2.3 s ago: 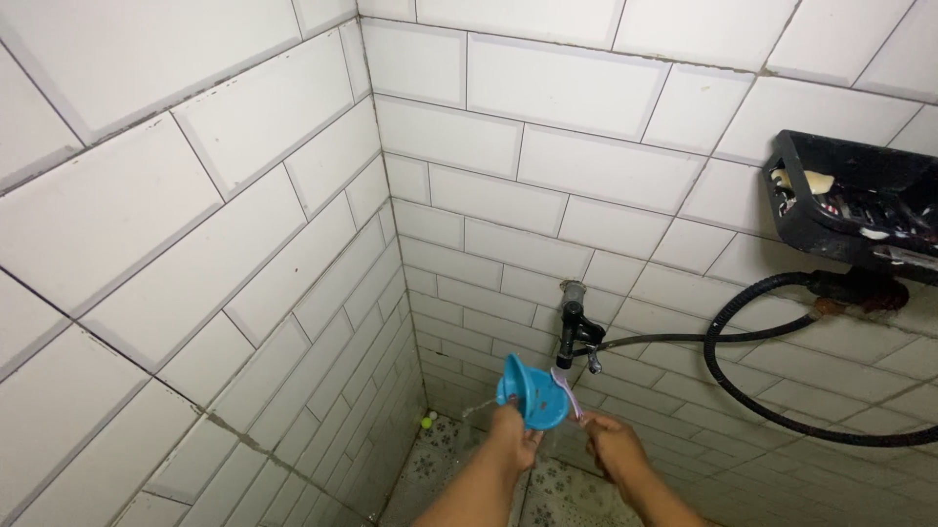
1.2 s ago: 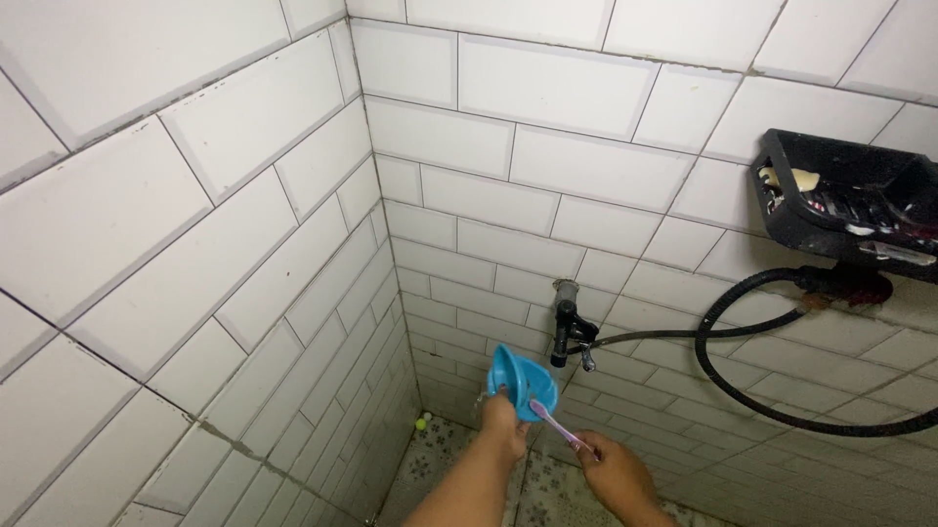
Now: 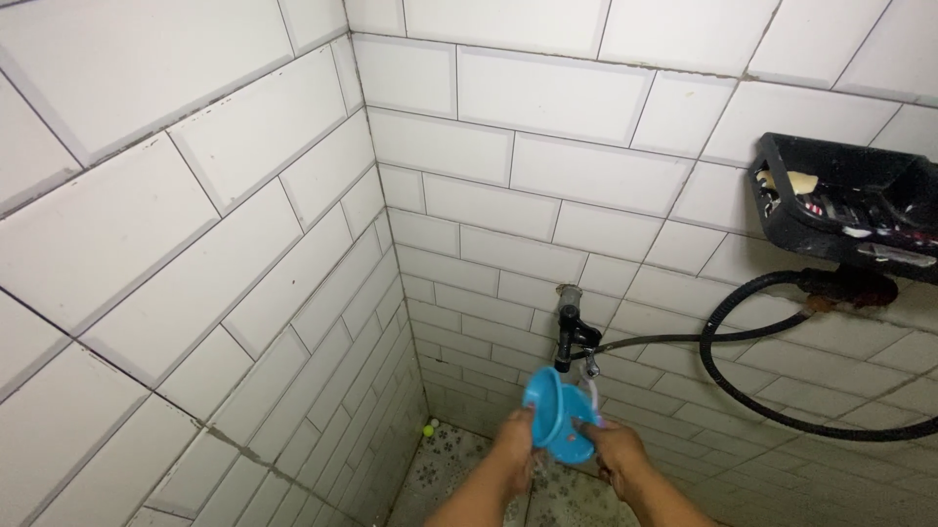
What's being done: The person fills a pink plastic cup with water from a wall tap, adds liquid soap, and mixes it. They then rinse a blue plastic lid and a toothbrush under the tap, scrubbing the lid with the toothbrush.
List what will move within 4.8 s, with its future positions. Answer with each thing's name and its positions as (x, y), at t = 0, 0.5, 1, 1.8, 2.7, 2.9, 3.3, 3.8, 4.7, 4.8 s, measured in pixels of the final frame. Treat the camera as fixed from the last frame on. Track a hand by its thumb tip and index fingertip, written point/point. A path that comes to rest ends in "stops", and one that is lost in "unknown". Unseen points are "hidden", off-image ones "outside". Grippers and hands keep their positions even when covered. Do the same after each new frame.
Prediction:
blue plastic soap dish with perforated lid: (558, 417) (545, 423) (536, 425) (543, 434) (550, 438) (562, 434) (561, 435) (556, 442) (545, 447) (549, 446)
white and purple toothbrush: (594, 398) (592, 413) (563, 410) (582, 418) (599, 407) (588, 411) (587, 407) (588, 400) (581, 413) (582, 414)
left hand: (524, 406)/(535, 413) (507, 413)/(515, 415) (517, 411)/(515, 422) (529, 416)/(515, 407) (537, 422)/(526, 420) (549, 418)/(546, 418) (550, 417)/(547, 418) (546, 428)/(541, 425) (539, 433)/(520, 430) (543, 430)/(529, 426)
right hand: (575, 421)/(578, 432) (568, 427)/(575, 444) (582, 426)/(576, 436) (602, 424)/(609, 439) (621, 412)/(624, 422) (606, 414)/(610, 422) (606, 407)/(609, 411) (576, 412)/(575, 413) (561, 423)/(569, 436) (564, 423)/(566, 432)

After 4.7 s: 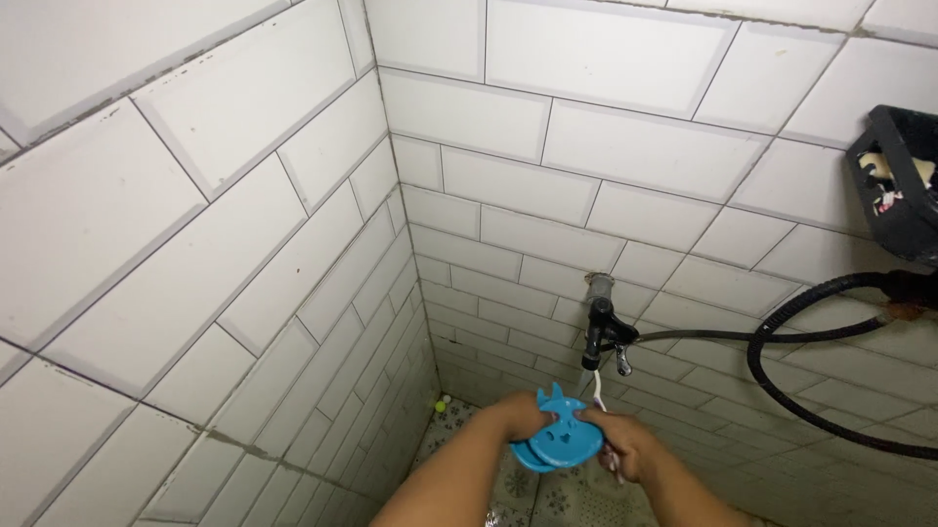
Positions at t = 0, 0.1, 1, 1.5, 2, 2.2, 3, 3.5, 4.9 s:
left hand: (555, 420)/(535, 416) (560, 418)/(545, 412) (554, 407)/(534, 396) (557, 408)/(540, 403) (560, 411)/(539, 398) (557, 413)/(540, 406) (560, 408)/(548, 403) (559, 412)/(545, 403) (566, 415)/(554, 409)
right hand: (578, 411)/(586, 424) (582, 412)/(583, 419) (575, 392)/(586, 418) (569, 395)/(586, 418) (572, 392)/(587, 413) (570, 406)/(587, 420) (579, 396)/(592, 411) (579, 400)/(593, 412) (602, 409)/(602, 418)

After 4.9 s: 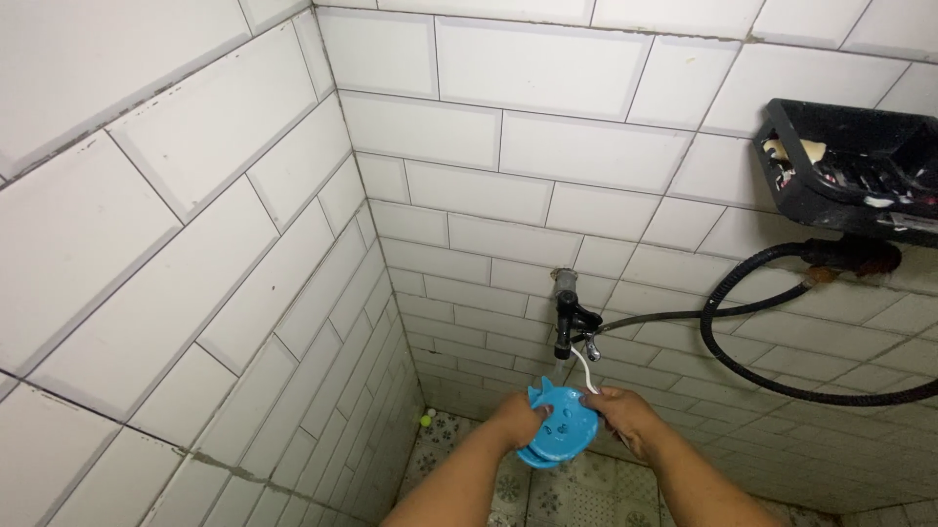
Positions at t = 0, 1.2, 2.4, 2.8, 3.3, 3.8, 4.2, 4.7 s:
blue plastic soap dish with perforated lid: (561, 425) (548, 413) (545, 401) (526, 384) (533, 386) (528, 383) (540, 384) (523, 380)
white and purple toothbrush: (591, 385) (584, 379) (585, 371) (579, 381) (583, 375) (577, 376) (584, 370) (575, 372)
left hand: (548, 407)/(536, 403) (534, 396)/(517, 384) (528, 387)/(515, 379) (506, 372)/(491, 374) (516, 376)/(509, 381) (511, 373)/(502, 373) (524, 376)/(518, 372) (508, 374)/(499, 367)
right hand: (581, 398)/(582, 407) (562, 382)/(576, 399) (560, 370)/(571, 399) (556, 382)/(557, 390) (559, 384)/(561, 394) (555, 383)/(557, 390) (561, 372)/(568, 392) (550, 378)/(554, 386)

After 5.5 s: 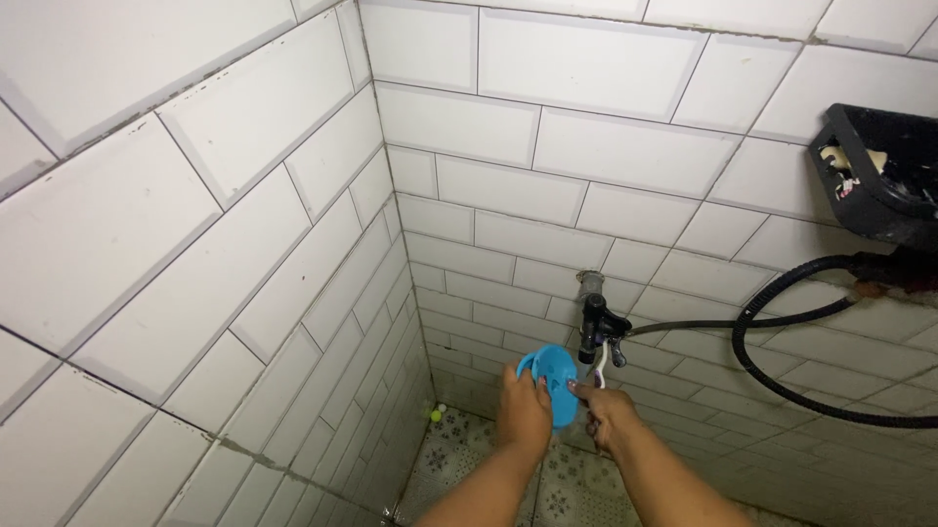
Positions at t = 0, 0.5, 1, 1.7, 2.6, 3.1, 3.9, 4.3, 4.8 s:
blue plastic soap dish with perforated lid: (554, 385) (566, 403) (604, 404) (561, 402) (549, 385) (544, 387) (534, 380) (545, 381) (545, 395)
white and purple toothbrush: (599, 376) (613, 384) (657, 383) (611, 398) (579, 425) (580, 420) (586, 407) (603, 402) (594, 398)
left hand: (540, 377)/(532, 371) (548, 391)/(541, 399) (586, 395)/(587, 398) (546, 399)/(535, 383) (535, 395)/(525, 388) (523, 378)/(521, 389) (513, 375)/(507, 376) (523, 370)/(526, 380) (519, 385)/(525, 400)
right hand: (568, 381)/(578, 397) (582, 391)/(596, 415) (625, 396)/(629, 413) (583, 405)/(589, 423) (605, 439)/(606, 453) (603, 425)/(605, 436) (601, 424)/(600, 437) (617, 417)/(614, 432) (609, 413)/(606, 425)

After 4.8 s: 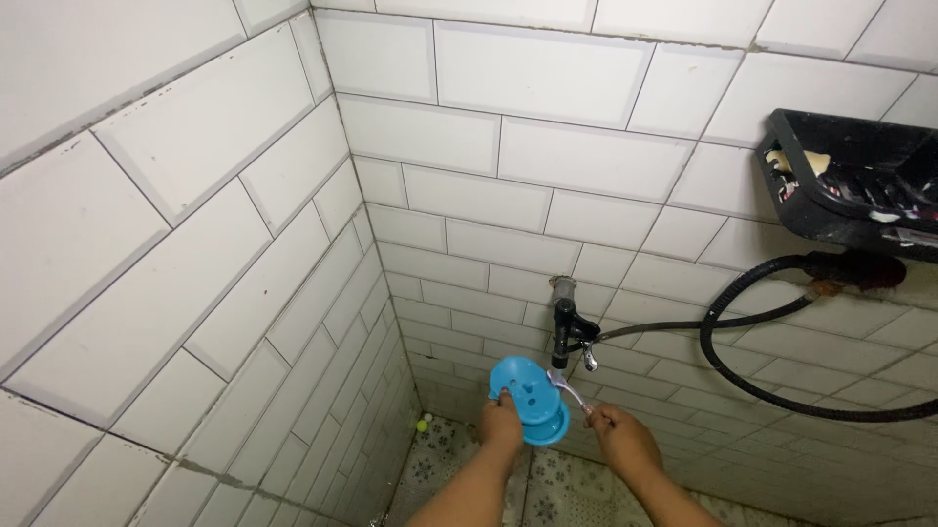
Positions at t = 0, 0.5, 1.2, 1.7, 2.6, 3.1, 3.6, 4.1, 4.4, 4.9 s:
blue plastic soap dish with perforated lid: (529, 397) (539, 397) (543, 396) (482, 350) (573, 273) (634, 250) (631, 273) (616, 283) (616, 278) (590, 285)
white and purple toothbrush: (576, 397) (578, 389) (605, 381) (565, 416) (656, 238) (696, 215) (683, 245) (670, 244) (680, 234) (657, 248)
left hand: (503, 389)/(509, 403) (511, 391)/(516, 400) (521, 385)/(527, 410) (470, 370)/(461, 348) (554, 273)/(542, 251) (615, 246)/(615, 217) (607, 255)/(607, 215) (586, 273)/(587, 230) (593, 275)/(568, 229) (589, 300)/(561, 261)
right hand: (592, 411)/(590, 423) (590, 400)/(588, 418) (613, 399)/(605, 415) (574, 439)/(579, 444) (634, 278)/(643, 241) (693, 256)/(695, 234) (683, 291)/(689, 239) (667, 294)/(663, 256) (664, 283)/(663, 262) (639, 295)/(642, 277)

